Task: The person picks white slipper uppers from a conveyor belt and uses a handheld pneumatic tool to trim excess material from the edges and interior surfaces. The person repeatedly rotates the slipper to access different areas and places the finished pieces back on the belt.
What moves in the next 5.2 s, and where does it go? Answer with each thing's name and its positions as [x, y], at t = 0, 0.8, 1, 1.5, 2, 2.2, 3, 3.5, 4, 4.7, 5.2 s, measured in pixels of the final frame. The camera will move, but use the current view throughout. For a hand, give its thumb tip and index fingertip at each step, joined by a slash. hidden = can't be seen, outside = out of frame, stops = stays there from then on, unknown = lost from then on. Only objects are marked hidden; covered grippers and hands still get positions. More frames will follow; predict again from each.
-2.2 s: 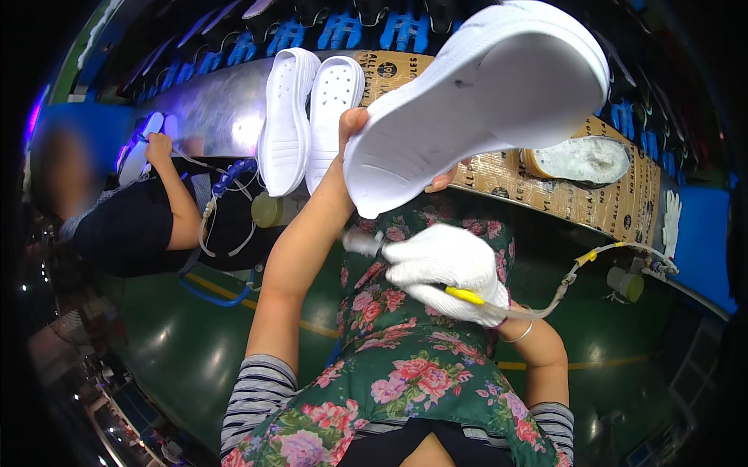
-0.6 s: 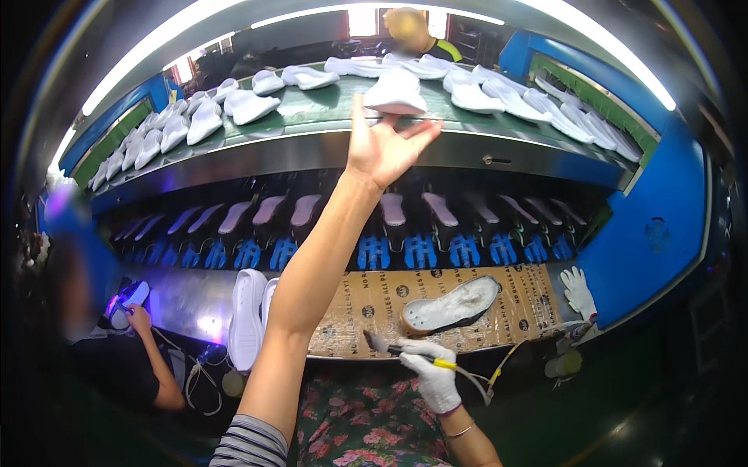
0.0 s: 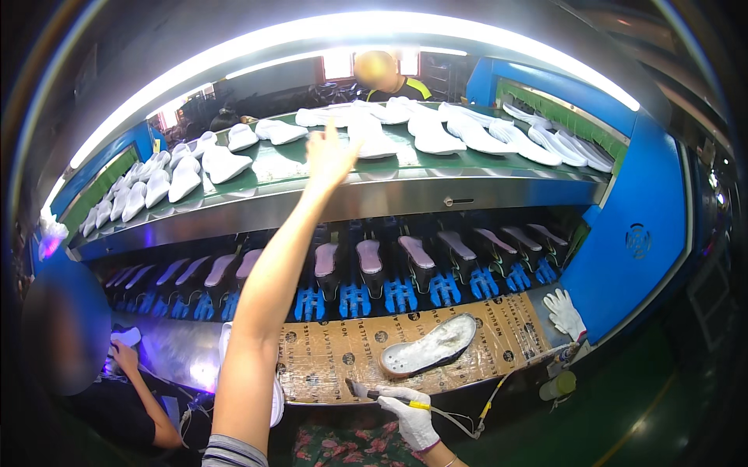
white slipper sole: [224, 163] [207, 369] [303, 428] [315, 424] [314, 414] [303, 417] [272, 396] [255, 383] [260, 375] [316, 389] [325, 384]
yellow-handled brush tool with hose: [389, 398] [374, 366] [335, 392] [323, 401] [305, 424] [311, 399] [306, 441] [309, 434] [309, 455] [314, 456] [317, 442]
left hand: [358, 146]/[321, 110] [161, 338]/[158, 327] [289, 378]/[293, 368] [285, 415]/[340, 412] [286, 411]/[330, 399] [271, 414]/[311, 391] [243, 400]/[306, 397] [225, 391]/[276, 371] [222, 372]/[284, 362] [291, 369]/[331, 383] [316, 356]/[335, 368]
right hand: [381, 399]/[380, 390] [375, 373]/[376, 363] [336, 401]/[335, 394] [321, 411]/[315, 402] [305, 425]/[289, 413] [313, 410]/[301, 398] [306, 448]/[294, 441] [308, 452]/[294, 442] [308, 464]/[294, 457] [315, 464]/[301, 458] [318, 447]/[307, 442]

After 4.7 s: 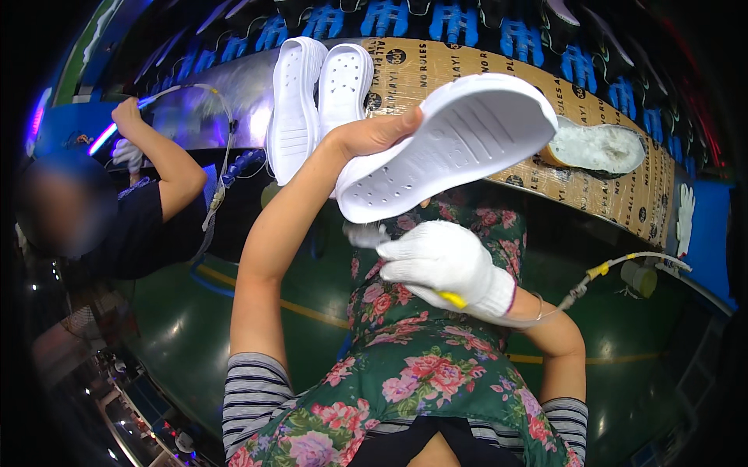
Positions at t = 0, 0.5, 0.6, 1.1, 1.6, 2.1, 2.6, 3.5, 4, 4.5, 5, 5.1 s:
white slipper sole: [444, 149] [447, 140] [438, 117] [399, 182] [432, 168] [423, 178] [403, 143] [418, 105] [485, 128] [494, 137] [440, 110] [440, 132]
yellow-handled brush tool with hose: [409, 265] [420, 243] [451, 224] [483, 174] [481, 165] [458, 175] [420, 205] [431, 230] [422, 266] [440, 238] [463, 219] [477, 184]
left hand: [404, 106]/[450, 140] [444, 92]/[452, 116] [403, 66]/[447, 91] [329, 160]/[401, 144] [371, 176]/[452, 157] [379, 192]/[429, 169] [341, 164]/[414, 135] [319, 127]/[441, 113] [347, 121]/[468, 121] [357, 120]/[478, 132] [358, 104]/[453, 105] [366, 121]/[448, 118]
right hand: [406, 277]/[390, 269] [418, 249]/[406, 242] [440, 236]/[436, 223] [484, 176]/[480, 157] [471, 179]/[464, 154] [441, 197]/[431, 177] [419, 216]/[405, 200] [423, 248]/[412, 240] [420, 280]/[406, 268] [428, 264]/[420, 255] [445, 231]/[447, 225] [469, 191]/[467, 181]

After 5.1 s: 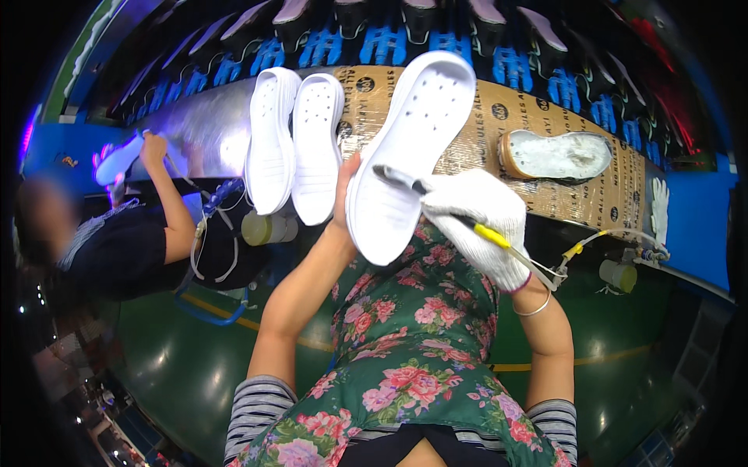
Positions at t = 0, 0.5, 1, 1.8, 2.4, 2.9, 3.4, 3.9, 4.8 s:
white slipper sole: [407, 158] [382, 161] [378, 138] hidden hidden hidden hidden hidden hidden
white slipper sole: hidden hidden hidden hidden hidden hidden [233, 241] [394, 259] [386, 206]
yellow-handled brush tool with hose: [442, 205] [413, 270] [466, 249] [492, 222] [490, 220] [485, 207] [508, 177] [427, 229] [388, 194]
left hand: [336, 151]/[414, 143] [315, 169]/[399, 160] [297, 167]/[398, 144] unknown
right hand: [435, 212]/[432, 203] [394, 281]/[388, 275] [464, 263]/[467, 246] [486, 220]/[484, 207] [485, 220]/[484, 207] [480, 205]/[481, 194] [506, 186]/[514, 170] [408, 240]/[407, 231] [381, 211]/[369, 191]

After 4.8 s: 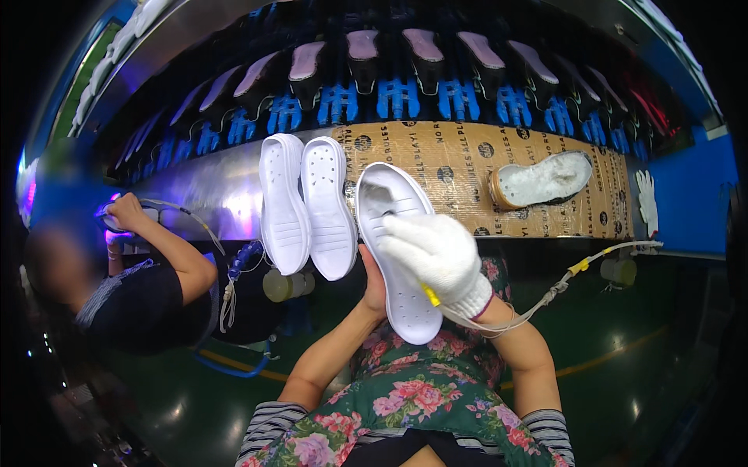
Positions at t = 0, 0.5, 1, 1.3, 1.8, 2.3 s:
white slipper sole: [401, 253] [412, 227] [456, 190] [414, 188] [383, 211] [412, 208]
yellow-handled brush tool with hose: [404, 245] [446, 268] [478, 247] [452, 256] [412, 315] [412, 300]
left hand: [351, 243]/[408, 223] [353, 231]/[402, 203] [346, 203]/[430, 176] [315, 202]/[418, 187] [269, 190]/[378, 165] [340, 176]/[417, 190]
right hand: [399, 259]/[388, 245] [440, 280]/[434, 268] [469, 261]/[468, 249] [441, 282]/[440, 271] [405, 323]/[397, 318] [407, 314]/[395, 311]

